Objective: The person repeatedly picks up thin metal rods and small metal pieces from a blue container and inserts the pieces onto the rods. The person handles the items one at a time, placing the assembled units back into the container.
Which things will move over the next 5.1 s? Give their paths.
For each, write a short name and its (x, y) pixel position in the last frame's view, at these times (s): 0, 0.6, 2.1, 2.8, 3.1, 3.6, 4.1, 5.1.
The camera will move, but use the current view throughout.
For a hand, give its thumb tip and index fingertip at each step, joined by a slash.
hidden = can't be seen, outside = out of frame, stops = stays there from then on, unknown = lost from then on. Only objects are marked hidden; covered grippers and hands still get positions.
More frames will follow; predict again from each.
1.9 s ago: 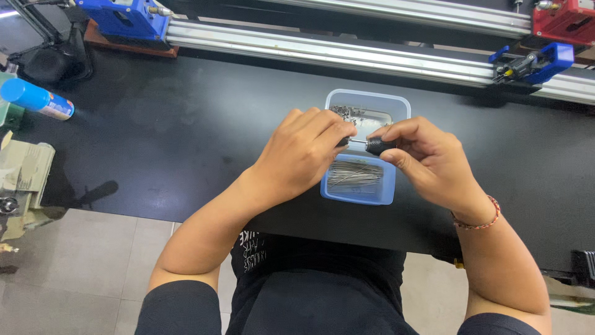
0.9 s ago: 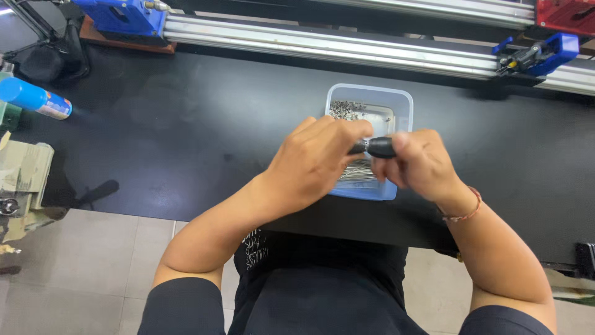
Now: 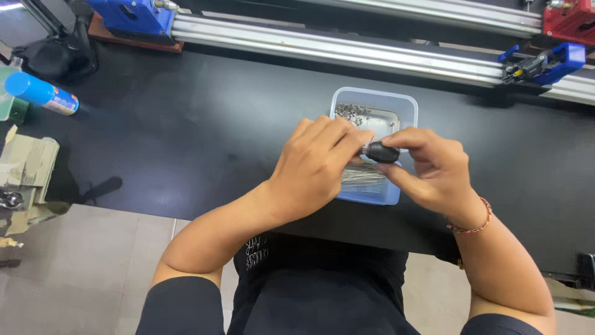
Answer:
black handle tool with thin metal pin: (358, 150) (354, 146) (332, 140) (331, 166) (345, 172) (348, 145) (350, 146) (341, 138)
black oval wire-winding knob: (382, 152) (381, 150) (422, 166) (417, 167) (415, 167) (411, 151) (373, 147) (378, 145)
thin metal wire rod: hidden hidden (371, 163) (368, 142) (367, 133) (364, 116) hidden hidden
left hand: (337, 150)/(365, 141) (356, 145)/(371, 110) (344, 151)/(359, 121) (346, 168)/(353, 157) (359, 191)/(368, 175) (353, 158)/(365, 140) (351, 146)/(360, 132) (355, 144)/(369, 131)
right hand: (378, 172)/(388, 144) (381, 154)/(381, 141) (387, 165)/(387, 164) (381, 156)/(379, 159) (392, 151)/(375, 161) (390, 148)/(385, 135) (380, 154)/(381, 139) (381, 163)/(392, 130)

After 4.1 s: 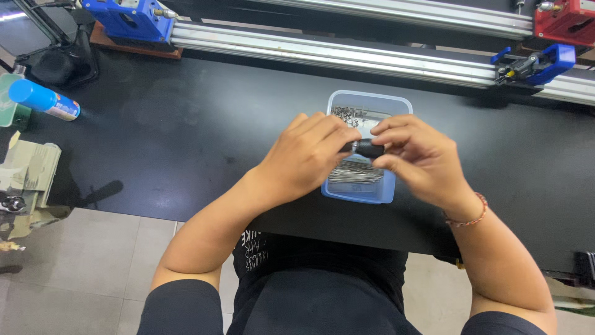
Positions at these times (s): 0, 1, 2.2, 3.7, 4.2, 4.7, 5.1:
black handle tool with thin metal pin: (347, 147) (338, 139) (353, 146) (336, 132) (338, 168) (347, 165) (345, 141)
black oval wire-winding knob: (370, 148) (375, 146) (381, 150) hidden hidden hidden (390, 148)
left hand: (348, 147)/(356, 134) (352, 145)/(366, 132) (347, 138)/(373, 109) (347, 145)/(360, 105) (356, 178)/(364, 163) (358, 180)/(371, 164) (347, 146)/(358, 130)
right hand: (377, 155)/(378, 141) (378, 164)/(389, 132) (391, 136)/(394, 183) (371, 174)/(371, 180) (380, 163)/(369, 170) (381, 148)/(371, 156) (387, 159)/(386, 150)

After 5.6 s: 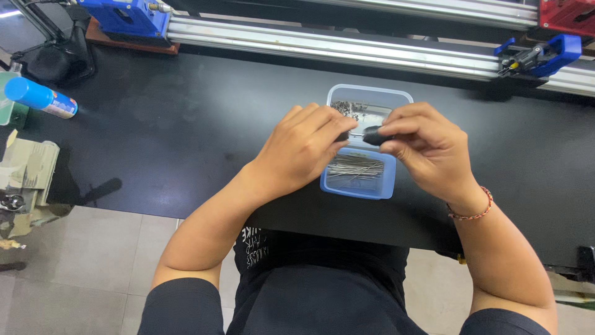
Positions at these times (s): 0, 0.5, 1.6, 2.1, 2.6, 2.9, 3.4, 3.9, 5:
black handle tool with thin metal pin: (341, 136) (344, 140) (338, 134) (337, 134) (339, 137) (351, 143) (326, 110) (340, 165) (340, 136)
black oval wire-winding knob: (377, 136) (374, 141) (375, 141) (376, 142) (378, 146) (380, 147) hidden hidden (392, 151)
left hand: (344, 140)/(355, 123) (350, 147)/(361, 125) (323, 139)/(359, 130) (322, 139)/(360, 130) (326, 140)/(366, 132) (332, 124)/(367, 107) (326, 117)/(341, 86) (355, 178)/(363, 160) (341, 141)/(352, 127)
right hand: (381, 142)/(380, 130) (388, 151)/(369, 146) (389, 140)/(387, 122) (393, 134)/(386, 125) (398, 129)/(376, 145) (369, 158)/(377, 137) (356, 174)/(365, 172) (376, 160)/(365, 165) (385, 160)/(383, 149)

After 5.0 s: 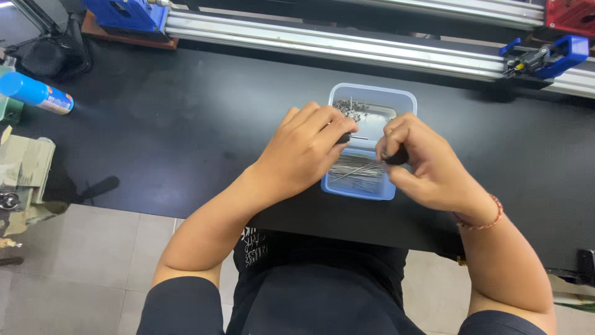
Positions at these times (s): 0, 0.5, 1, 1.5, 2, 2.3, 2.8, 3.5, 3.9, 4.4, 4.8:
black handle tool with thin metal pin: (343, 138) (347, 142) (358, 144) (354, 143) (354, 143) (342, 137) (344, 138) (325, 110) (342, 132) (339, 135) (342, 167)
black oval wire-winding knob: (396, 154) (372, 142) (384, 144) (380, 145) (379, 145) (376, 147) (379, 149) hidden hidden hidden hidden
thin metal wire rod: (351, 107) (359, 121) hidden hidden hidden hidden hidden hidden hidden hidden hidden
left hand: (344, 143)/(356, 129) (347, 145)/(360, 129) (361, 147)/(368, 125) (356, 138)/(370, 104) (352, 139)/(372, 103) (332, 141)/(364, 136) (337, 141)/(373, 136) (322, 117)/(345, 82) (346, 144)/(365, 109) (344, 146)/(361, 116) (358, 174)/(362, 162)
right hand: (389, 163)/(387, 152) (378, 151)/(377, 133) (389, 133)/(375, 167) (381, 145)/(381, 138) (380, 145)/(376, 146) (401, 133)/(384, 126) (399, 134)/(375, 159) (367, 158)/(372, 158) (371, 176)/(372, 177) (379, 171)/(382, 173) (385, 161)/(375, 164)

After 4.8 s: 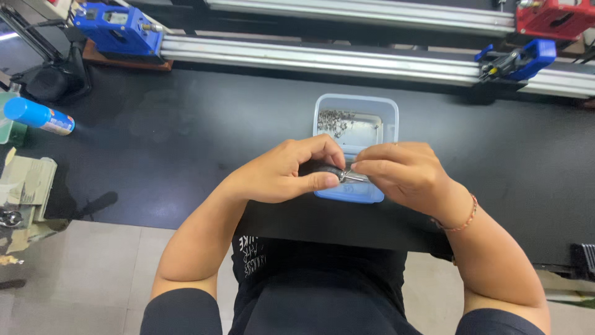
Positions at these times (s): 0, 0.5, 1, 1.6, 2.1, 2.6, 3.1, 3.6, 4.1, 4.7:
black handle tool with thin metal pin: (324, 171) (336, 169) (331, 146) (331, 147) (336, 147) (342, 146) (347, 146) (343, 146) (349, 149) (332, 147)
black oval wire-winding knob: hidden hidden (372, 144) (357, 146) (374, 148) (383, 140) (374, 148) (372, 149) (371, 151) (381, 151)
thin metal wire rod: (350, 167) (360, 146) (343, 115) (348, 145) (353, 171) (364, 159) (355, 159) (353, 156) (355, 148) (351, 149)
left hand: (339, 176)/(343, 165) (348, 180)/(360, 167) (335, 153)/(346, 135) (335, 150)/(344, 134) (349, 144)/(369, 130) (347, 135)/(380, 112) (340, 141)/(365, 113) (336, 144)/(358, 105) (329, 131)/(363, 110) (338, 161)/(354, 112)
right hand: (367, 164)/(357, 167) (365, 148)/(357, 157) (377, 157)/(371, 136) (366, 152)/(356, 138) (391, 126)/(384, 186) (395, 119)/(395, 176) (381, 129)/(393, 188) (378, 136)/(385, 181) (361, 159)/(370, 142) (360, 154)/(351, 146)

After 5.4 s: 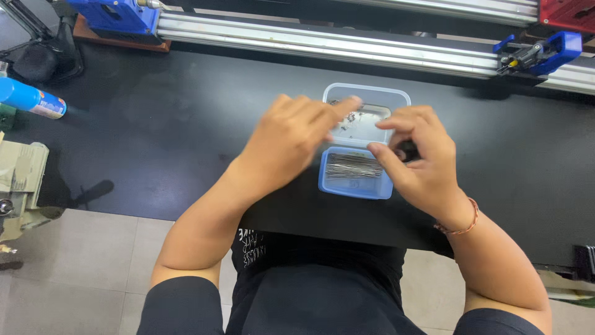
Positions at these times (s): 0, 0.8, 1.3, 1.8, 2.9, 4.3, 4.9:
black handle tool with thin metal pin: (339, 154) (336, 169) (343, 163) (341, 140) hidden (350, 142) (356, 147)
black oval wire-winding knob: (407, 150) hidden hidden (381, 145) (383, 143) (381, 142) (381, 150)
thin metal wire rod: hidden hidden hidden (353, 116) (365, 166) (361, 147) (363, 147)
left hand: (339, 142)/(359, 107) (353, 178)/(361, 163) (353, 179)/(365, 164) (339, 140)/(352, 127) (360, 138)/(381, 121) (349, 140)/(362, 127) (340, 129)/(371, 110)
right hand: (375, 146)/(379, 127) (378, 163)/(359, 165) (378, 148)/(370, 156) (384, 157)/(382, 135) (397, 121)/(394, 183) (376, 156)/(381, 134) (373, 163)/(383, 140)

